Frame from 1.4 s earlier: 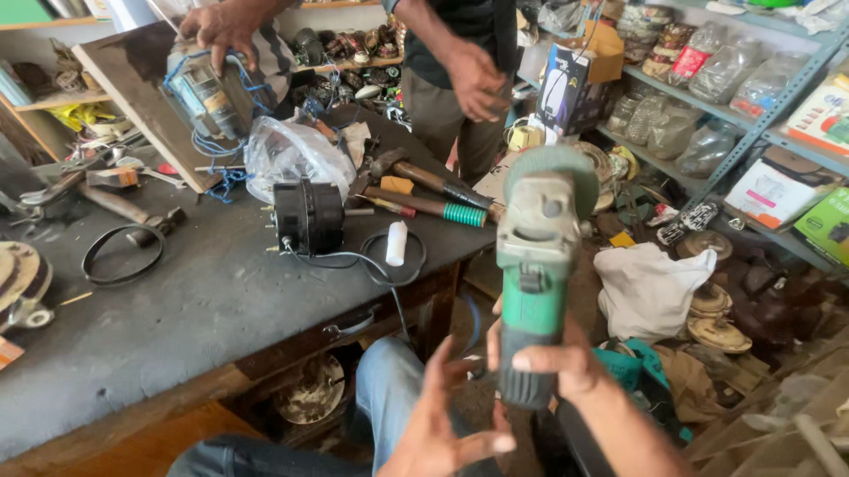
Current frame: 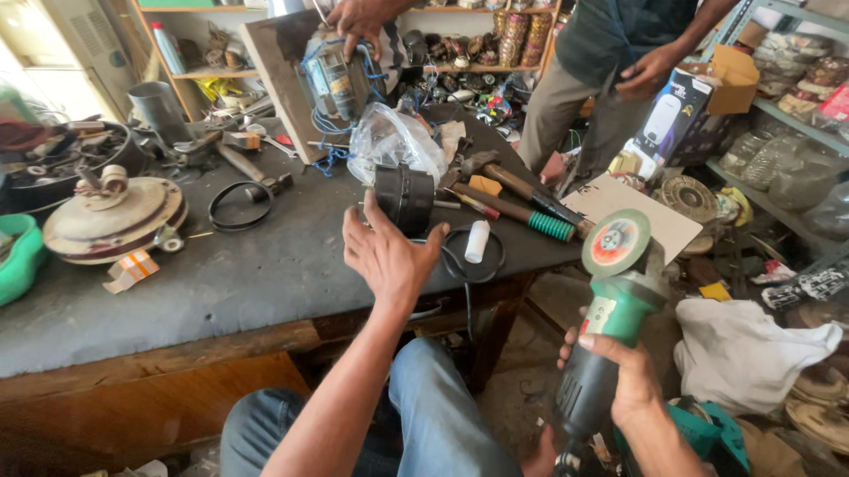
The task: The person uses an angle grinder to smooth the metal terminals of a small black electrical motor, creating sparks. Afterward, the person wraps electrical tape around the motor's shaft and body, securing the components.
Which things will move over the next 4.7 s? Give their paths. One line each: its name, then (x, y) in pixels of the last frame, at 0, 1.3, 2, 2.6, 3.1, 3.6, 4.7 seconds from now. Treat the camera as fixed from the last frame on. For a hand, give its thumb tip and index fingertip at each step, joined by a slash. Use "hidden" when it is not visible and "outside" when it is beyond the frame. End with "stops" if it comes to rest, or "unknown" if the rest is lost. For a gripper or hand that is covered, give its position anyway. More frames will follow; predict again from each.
green and black angle grinder: (608, 325) (605, 319) (582, 315) (592, 320) (586, 326) (595, 323) (668, 316)
white cylindrical capacitor: (476, 241) (476, 241) (476, 241) (476, 241) (390, 311) (286, 276) (308, 227)
black motor power cable: (471, 272) (445, 241) (282, 268) (273, 254) (308, 280) stops
left hand: (440, 229)/(363, 194) (451, 275)/(470, 255) (263, 229)/(275, 223) (252, 190)/(276, 161) (398, 327)/(410, 290) (273, 290)/(293, 268) (421, 223)/(381, 162)
right hand: (592, 343)/(584, 312) (594, 341)/(581, 318) (577, 352)/(566, 324) (583, 357)/(574, 328) (581, 357)/(569, 332) (583, 368)/(576, 338) (655, 327)/(638, 319)

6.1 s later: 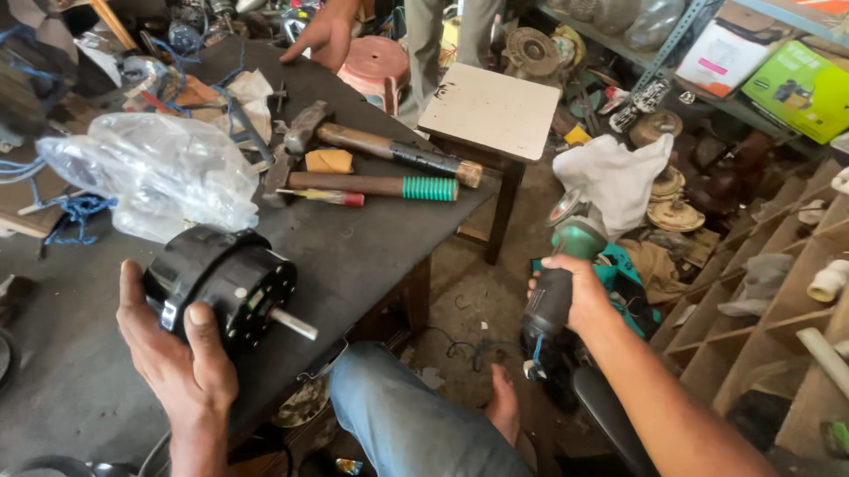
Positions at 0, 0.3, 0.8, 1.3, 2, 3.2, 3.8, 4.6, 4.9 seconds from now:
green and black angle grinder: (564, 265) (561, 274) (568, 260) (579, 255) (486, 329) (433, 386) (423, 426) (408, 450) (411, 444)
small black electric motor: (223, 288) (211, 282) (216, 281) (234, 281) (286, 301) (270, 338) (269, 358) (280, 351) (286, 346)
left hand: (204, 307)/(125, 271) (181, 299)/(118, 265) (118, 307)/(123, 264) (158, 269)/(186, 255) (218, 276)/(245, 262) (225, 331)/(252, 290) (228, 378)/(262, 324) (244, 377)/(274, 322) (249, 374)/(280, 318)
right hand: (548, 259)/(543, 265) (542, 261)/(545, 263) (548, 254)/(549, 256) (571, 249)/(562, 253) (492, 369)/(458, 338) (445, 461)/(408, 397) outside/(393, 435) outside/(384, 473) outside/(383, 462)

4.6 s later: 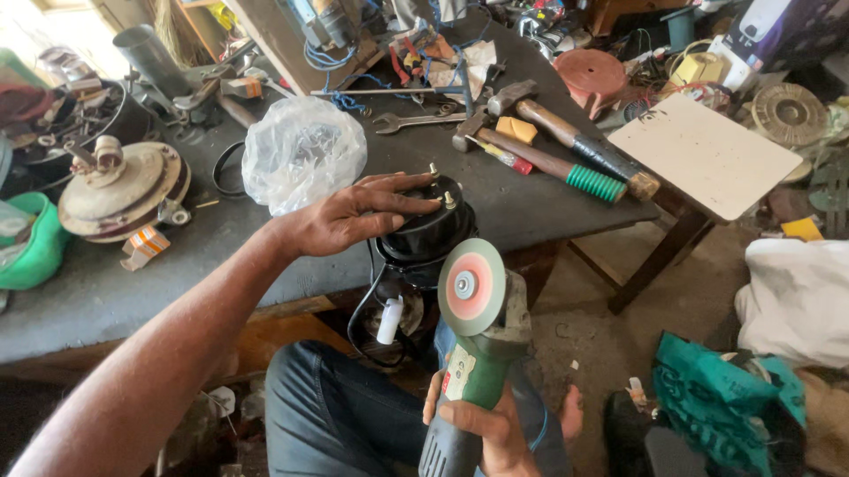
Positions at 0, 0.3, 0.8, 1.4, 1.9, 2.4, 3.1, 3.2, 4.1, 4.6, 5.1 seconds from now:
right hand: (453, 411)/(446, 365) (454, 408)/(448, 358) (451, 402)/(441, 365) (453, 405)/(445, 364) (452, 401)/(445, 364) (449, 400)/(446, 362) stops

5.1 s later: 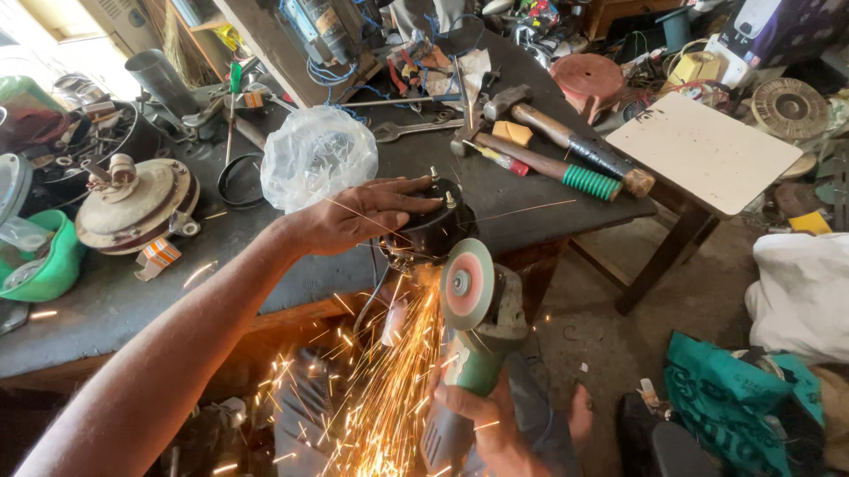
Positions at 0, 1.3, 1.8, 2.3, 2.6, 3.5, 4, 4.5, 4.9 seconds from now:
green and black angle grinder: (474, 354) (470, 348) (493, 348) (478, 342) (476, 340) (472, 334) (473, 330) stops
left hand: (403, 221)/(433, 202) (404, 223)/(434, 204) (398, 213)/(425, 195) (394, 203)/(421, 188) (397, 200)/(423, 186) (398, 198)/(425, 186) (404, 195)/(428, 184) stops
right hand: (445, 394)/(445, 367) (445, 386)/(444, 360) (460, 386)/(462, 338) (453, 390)/(448, 347) (449, 390)/(442, 349) (444, 383)/(438, 353) (441, 375)/(436, 352) (440, 374)/(438, 342) (441, 368)/(442, 341)

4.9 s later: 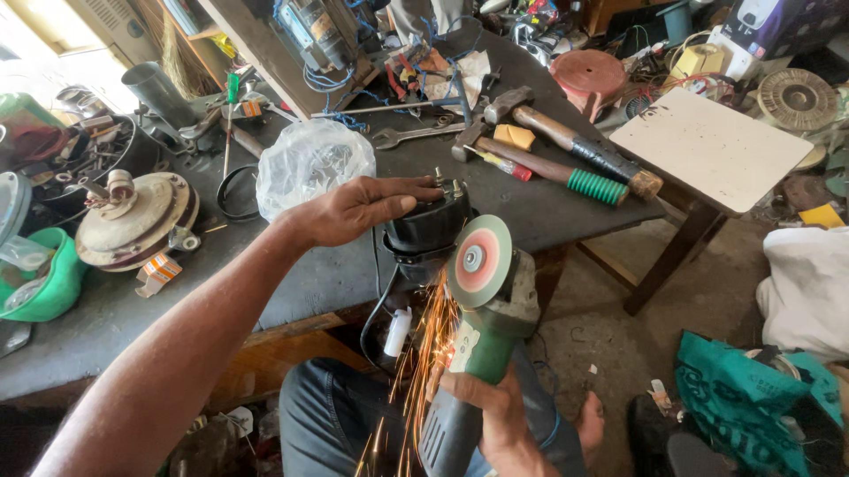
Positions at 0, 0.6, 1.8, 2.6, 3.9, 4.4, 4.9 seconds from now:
green and black angle grinder: (480, 339) (479, 340) (479, 338) (479, 337) (508, 306) (489, 307) (491, 302)
small black electric motor: (427, 228) (427, 229) (426, 229) (442, 234) (436, 198) (406, 207) (409, 202)
left hand: (409, 206)/(433, 195) (410, 206)/(435, 195) (414, 205)/(438, 194) (412, 204)/(435, 193) (393, 171)/(414, 171) (395, 173)/(417, 173) (405, 173)/(423, 174)
right hand: (450, 384)/(449, 354) (448, 384)/(449, 347) (447, 379)/(446, 352) (456, 384)/(451, 348) (490, 362)/(477, 325) (471, 351)/(459, 333) (471, 341)/(461, 335)

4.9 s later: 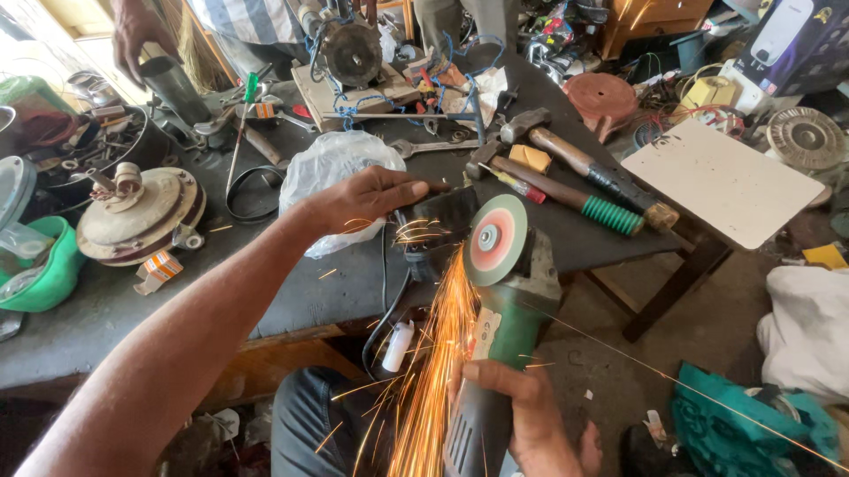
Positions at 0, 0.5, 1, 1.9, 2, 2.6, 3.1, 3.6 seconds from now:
green and black angle grinder: (501, 329) (503, 330) (503, 332) (660, 339) (681, 338) (792, 352) outside (811, 421)
small black electric motor: (435, 232) (438, 233) (441, 236) (456, 221) (453, 213) (437, 236) stops
left hand: (422, 191)/(439, 192) (428, 188)/(443, 190) (429, 191)/(445, 190) (402, 183)/(422, 186) (396, 178)/(416, 182) (399, 176)/(388, 156) unknown
right hand: (480, 370)/(467, 360) (480, 373)/(477, 351) (474, 373)/(467, 354) (625, 372)/(614, 325) (652, 374)/(639, 330) unknown

